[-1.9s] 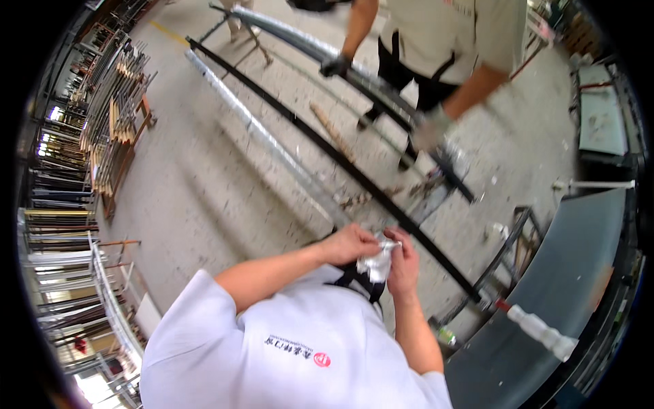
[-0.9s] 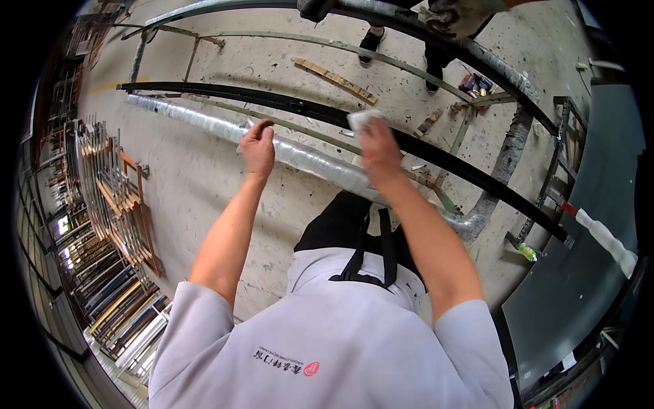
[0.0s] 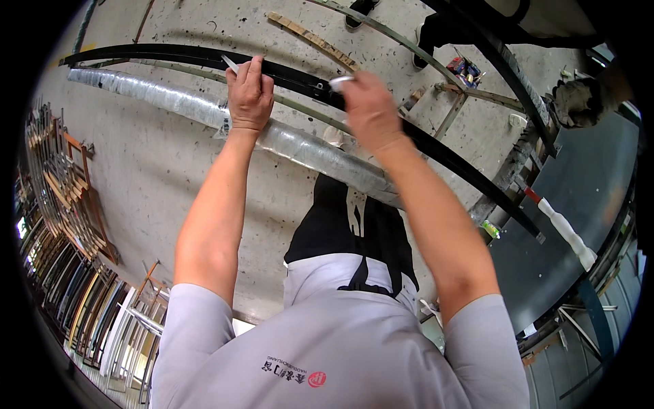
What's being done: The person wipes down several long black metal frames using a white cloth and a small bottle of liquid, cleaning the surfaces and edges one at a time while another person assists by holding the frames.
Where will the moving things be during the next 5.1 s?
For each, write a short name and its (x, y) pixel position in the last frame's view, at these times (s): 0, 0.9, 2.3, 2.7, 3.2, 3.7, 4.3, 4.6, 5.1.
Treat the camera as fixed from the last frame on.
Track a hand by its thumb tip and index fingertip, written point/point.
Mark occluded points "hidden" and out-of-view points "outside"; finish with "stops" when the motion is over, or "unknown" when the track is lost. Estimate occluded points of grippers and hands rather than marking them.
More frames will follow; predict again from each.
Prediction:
white cloth: (340, 83) (324, 71) (455, 149) (417, 119) (397, 125) (357, 109) (354, 105) (473, 178) (457, 168)
long black metal frame bar: (296, 81) (301, 82) (307, 91) (302, 90) (302, 87) (307, 87) (310, 86) (302, 90) (275, 88)
small flat scraper blade: (230, 63) (239, 63) (232, 67) (229, 66) (230, 62) (233, 64) (236, 59) (228, 64) (215, 65)
left hand: (264, 72)/(263, 53) (275, 75)/(271, 55) (266, 77)/(265, 59) (266, 77)/(262, 58) (264, 74)/(263, 57) (266, 75)/(266, 56) (271, 74)/(268, 55) (264, 76)/(261, 57) (249, 76)/(244, 58)
right hand: (353, 95)/(345, 87) (341, 83)/(329, 79) (440, 171)/(434, 153) (395, 139)/(393, 126) (406, 138)/(406, 129) (369, 129)/(363, 113) (371, 127)/(365, 113) (468, 184)/(464, 171) (461, 180)/(458, 173)

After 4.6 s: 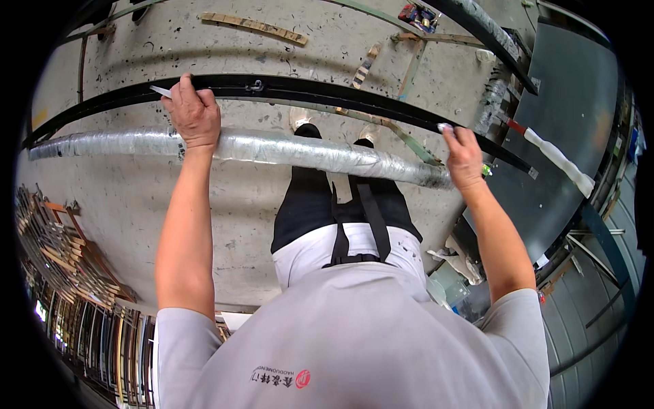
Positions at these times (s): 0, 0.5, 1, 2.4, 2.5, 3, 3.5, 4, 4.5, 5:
white cloth: (446, 129) (426, 122) (449, 128) (519, 165) (518, 164) (489, 146) (493, 144) (455, 150) (381, 195) (367, 229)
long black metal frame bar: (243, 86) (217, 91) (185, 88) (354, 97) (355, 99) (362, 99) (368, 102) (390, 113) (262, 89) (303, 100)
small flat scraper blade: (160, 91) (148, 97) (136, 92) hidden hidden hidden hidden (440, 112) hidden hidden
left hand: (199, 87)/(189, 71) (185, 92)/(175, 78) (159, 93)/(150, 80) (416, 89)/(406, 87) (418, 90)/(407, 87) (425, 91)/(414, 90) (431, 91)/(422, 87) (446, 121)/(443, 121) (390, 195)/(386, 194) (375, 230)/(370, 230)
right hand: (441, 137)/(434, 123) (432, 134)/(428, 127) (453, 141)/(452, 140) (516, 169)/(516, 166) (517, 169)/(518, 165) (492, 156)/(491, 155) (492, 155)/(489, 150) (467, 159)/(467, 151) (490, 147)/(496, 135) (488, 157)/(490, 148)

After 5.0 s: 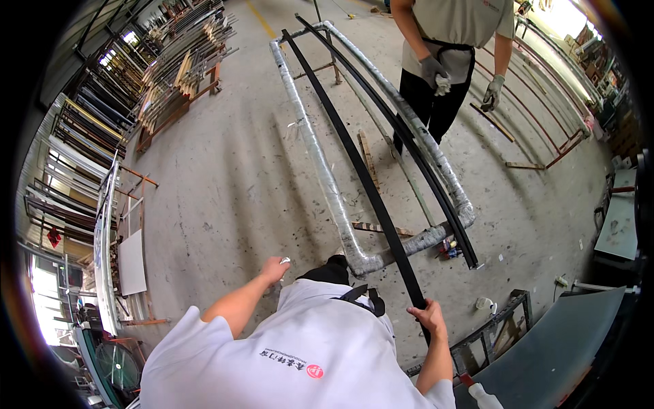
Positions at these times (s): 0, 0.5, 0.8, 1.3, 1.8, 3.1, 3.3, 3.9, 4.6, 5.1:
white cloth: (284, 262) (297, 257) (302, 253) (313, 246) (367, 269) (420, 306) (420, 292) (413, 257) (344, 125) (326, 92)
long black metal frame bar: (344, 136) (347, 133) (348, 133) (359, 152) (385, 180) (341, 149) (338, 145) (352, 154) stops
small flat scraper blade: hidden hidden hidden hidden hidden (383, 170) (383, 170) (231, 238) hidden hidden
left hand: (287, 266)/(284, 268) (299, 262)/(295, 265) (306, 257)/(301, 257) (316, 247)/(313, 254) (367, 264)/(367, 269) (383, 186)/(386, 185) (385, 188)/(390, 186) (240, 245)/(240, 247) (232, 193)/(236, 196) (223, 178)/(227, 180)
right hand: (410, 310)/(418, 310) (419, 311)/(428, 305) (420, 309)/(429, 303) (414, 308)/(428, 301) (369, 275)/(375, 266) (424, 310)/(425, 311) (420, 293)/(422, 293) (408, 266)/(414, 254) (346, 131)/(347, 126) (327, 96)/(327, 93)

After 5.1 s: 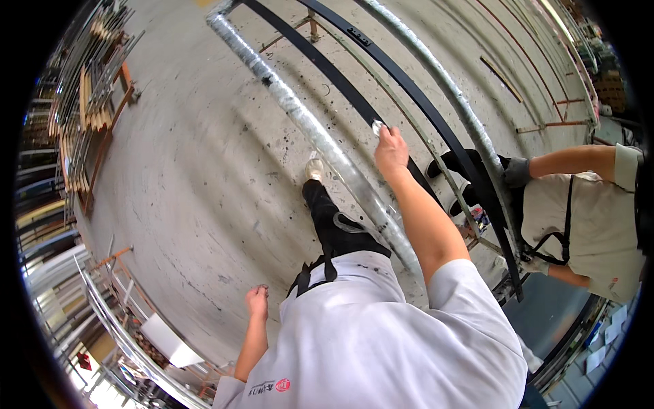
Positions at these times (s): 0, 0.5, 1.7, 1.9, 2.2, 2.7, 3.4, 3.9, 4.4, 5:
white cloth: (378, 128) (398, 153) (294, 42) (265, 21) (247, 6) (244, 1) (256, 3) (197, 4) outside outside
small flat scraper blade: hidden hidden (230, 13) (185, 37) (183, 30) (200, 9) outside outside outside outside
left hand: (263, 288)/(267, 287) (198, 180)/(203, 180) (224, 27)/(231, 22) (187, 47)/(191, 45) (187, 35)/(191, 37) (200, 12)/(203, 15) (196, 2)/(199, 6) outside outside outside
right hand: (385, 139)/(382, 131) (393, 159)/(393, 151) (290, 49)/(294, 44) (265, 29)/(267, 25) (244, 12)/(245, 10) (238, 5)/(240, 2) (251, 4)/(250, 8) (194, 1)/(196, 3) outside outside

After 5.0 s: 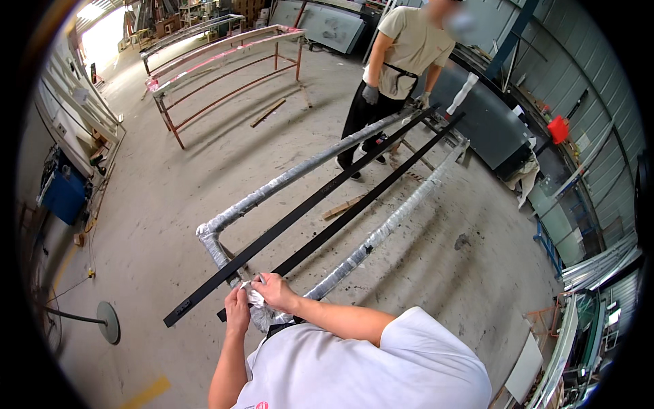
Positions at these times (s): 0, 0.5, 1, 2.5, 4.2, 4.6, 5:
white cloth: (252, 296) (249, 302) (243, 301) hidden hidden (231, 345) (252, 324)
long black metal frame bar: (368, 199) (368, 199) (368, 199) (359, 228) (358, 223) (361, 217) (342, 226)
small flat scraper blade: (259, 278) hidden hidden (275, 259) (275, 258) (270, 252) (254, 295)
left hand: (239, 290)/(246, 285) (240, 295)/(239, 291) (243, 303)/(247, 297) (240, 285)/(236, 290) (244, 281)/(243, 288) (209, 336)/(215, 342) (232, 318)/(240, 319)
right hand: (249, 284)/(248, 287) (254, 292)/(257, 293) (246, 300)/(240, 301) (274, 260)/(277, 259) (267, 264)/(277, 256) (266, 259)/(272, 253) (255, 295)/(254, 292)

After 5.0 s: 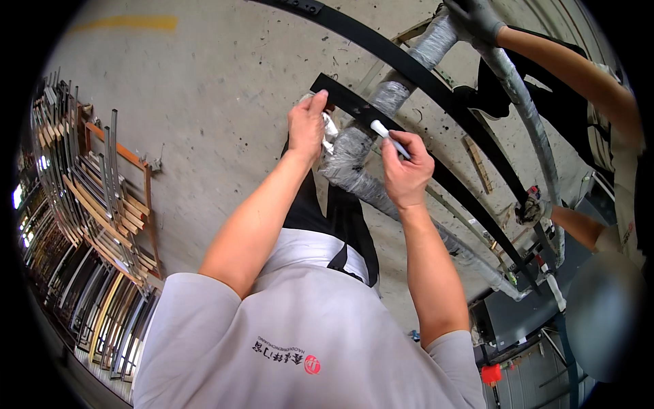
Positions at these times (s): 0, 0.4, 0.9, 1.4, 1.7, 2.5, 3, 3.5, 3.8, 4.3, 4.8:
white cloth: (328, 130) (338, 129) (339, 129) (338, 128) (337, 129) (335, 131) (332, 131) (296, 96) (387, 113) (381, 111) (373, 109)
long black metal frame bar: (473, 206) (459, 199) (457, 197) (460, 199) (462, 200) (469, 205) (468, 204) (484, 217) stops
small flat scraper blade: (388, 138) (366, 117) (373, 124) (375, 109) (371, 110) (377, 112) (371, 124) (459, 151) (467, 153) (465, 151) (463, 148)
left hand: (324, 93)/(328, 103) (331, 87)/(338, 102) (333, 89)/(336, 108) (333, 88)/(336, 107) (331, 91)/(333, 109) (331, 89)/(337, 107) (330, 93)/(337, 104) (304, 93)/(308, 81) (404, 144)/(419, 130) (245, 69)/(252, 48) (395, 139)/(410, 122)
right hand: (389, 139)/(393, 136) (376, 128)/(372, 114) (382, 136)/(375, 119) (387, 126)/(382, 111) (386, 128)/(380, 110) (388, 129)/(381, 109) (381, 137)/(373, 120) (454, 155)/(458, 148) (464, 157)/(470, 152) unknown

